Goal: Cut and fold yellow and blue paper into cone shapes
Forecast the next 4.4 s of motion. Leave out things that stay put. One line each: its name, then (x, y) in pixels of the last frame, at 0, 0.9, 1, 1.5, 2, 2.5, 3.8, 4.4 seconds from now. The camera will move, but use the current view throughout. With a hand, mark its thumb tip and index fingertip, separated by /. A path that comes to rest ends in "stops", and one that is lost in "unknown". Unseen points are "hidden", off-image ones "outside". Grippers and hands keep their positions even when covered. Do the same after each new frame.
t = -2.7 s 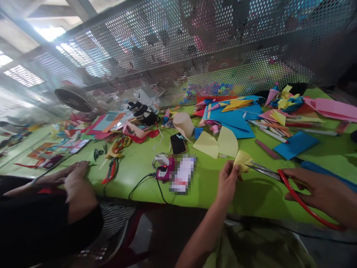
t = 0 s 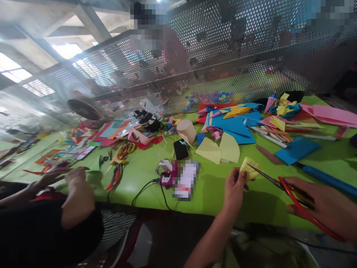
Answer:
red and yellow handled scissors: (289, 190) (288, 190) (288, 190) (292, 188) (298, 180) (304, 171) stops
pale yellow paper piece: (249, 168) (251, 170) (252, 170) (245, 166) (244, 157) (248, 152) (252, 145) (257, 144)
left hand: (245, 170)/(247, 175) (248, 171)/(248, 177) (247, 171)/(248, 177) (241, 167)/(242, 173) (243, 162)/(243, 163) (246, 150)/(251, 154) (246, 154)/(243, 165) (248, 155)/(245, 164)

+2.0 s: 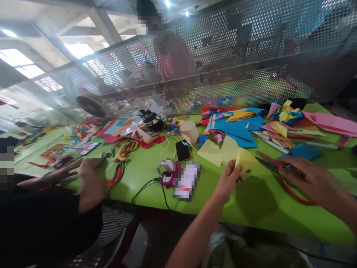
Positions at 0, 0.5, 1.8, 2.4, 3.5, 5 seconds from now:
red and yellow handled scissors: (298, 187) (304, 177) stops
pale yellow paper piece: (245, 160) (250, 156) (254, 149) (259, 149) (262, 147) (250, 153)
left hand: (244, 165)/(244, 166) (247, 154)/(253, 158) (247, 157)/(244, 168) (250, 159)/(246, 167) (250, 163)/(249, 168) (240, 156)/(241, 160)

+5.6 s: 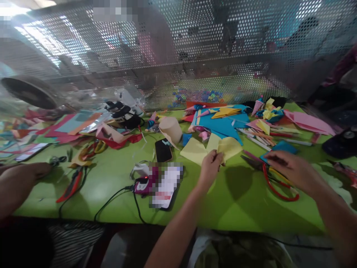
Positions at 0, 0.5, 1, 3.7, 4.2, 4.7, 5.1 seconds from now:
red and yellow handled scissors: (271, 175) (282, 171) (282, 177) (275, 175) stops
pale yellow paper piece: (229, 150) (230, 149) (232, 149) (238, 154) (238, 155) (239, 160) (240, 161)
left hand: (223, 153)/(221, 160) (225, 155)/(221, 162) (227, 155)/(223, 163) (231, 159)/(227, 166) (231, 159)/(228, 164) (233, 164)/(227, 170) (233, 165)/(228, 170)
right hand: (269, 162)/(265, 158) (284, 180)/(277, 163) (280, 187)/(268, 173) (269, 187)/(265, 177) (269, 187)/(266, 178) unknown

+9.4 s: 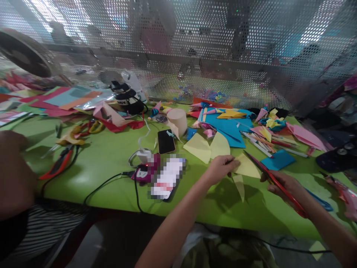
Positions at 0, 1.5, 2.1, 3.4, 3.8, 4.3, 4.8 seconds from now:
pale yellow paper piece: (246, 166) (241, 150) (242, 155) (246, 161) (248, 162) (241, 152) (242, 154)
left hand: (241, 162)/(231, 170) (234, 154)/(237, 160) (232, 154)/(233, 156) (241, 158)/(238, 157) (242, 162)/(238, 161) (237, 155)/(233, 156) (238, 157)/(235, 154)

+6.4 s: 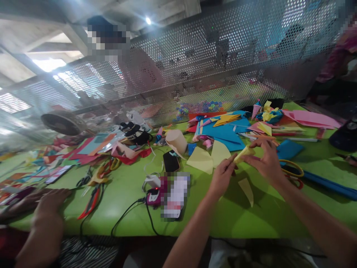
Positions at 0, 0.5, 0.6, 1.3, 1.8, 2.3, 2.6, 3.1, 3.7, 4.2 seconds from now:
left hand: (235, 163)/(238, 154) (231, 159)/(233, 154) (229, 158)/(233, 157) (236, 164)/(236, 164) (239, 164)/(240, 162) (237, 161)/(235, 163) (235, 161)/(239, 163) (238, 165)/(241, 169) (241, 169)/(239, 157) (240, 169)/(239, 168)
right hand: (244, 154)/(250, 150) (247, 152)/(251, 154) (248, 152)/(252, 154) (247, 155)/(248, 155) (242, 161)/(242, 160) (241, 159)/(244, 159) (243, 157)/(246, 157) (247, 152)/(250, 153) (244, 157)/(247, 159) (239, 165)/(245, 167)

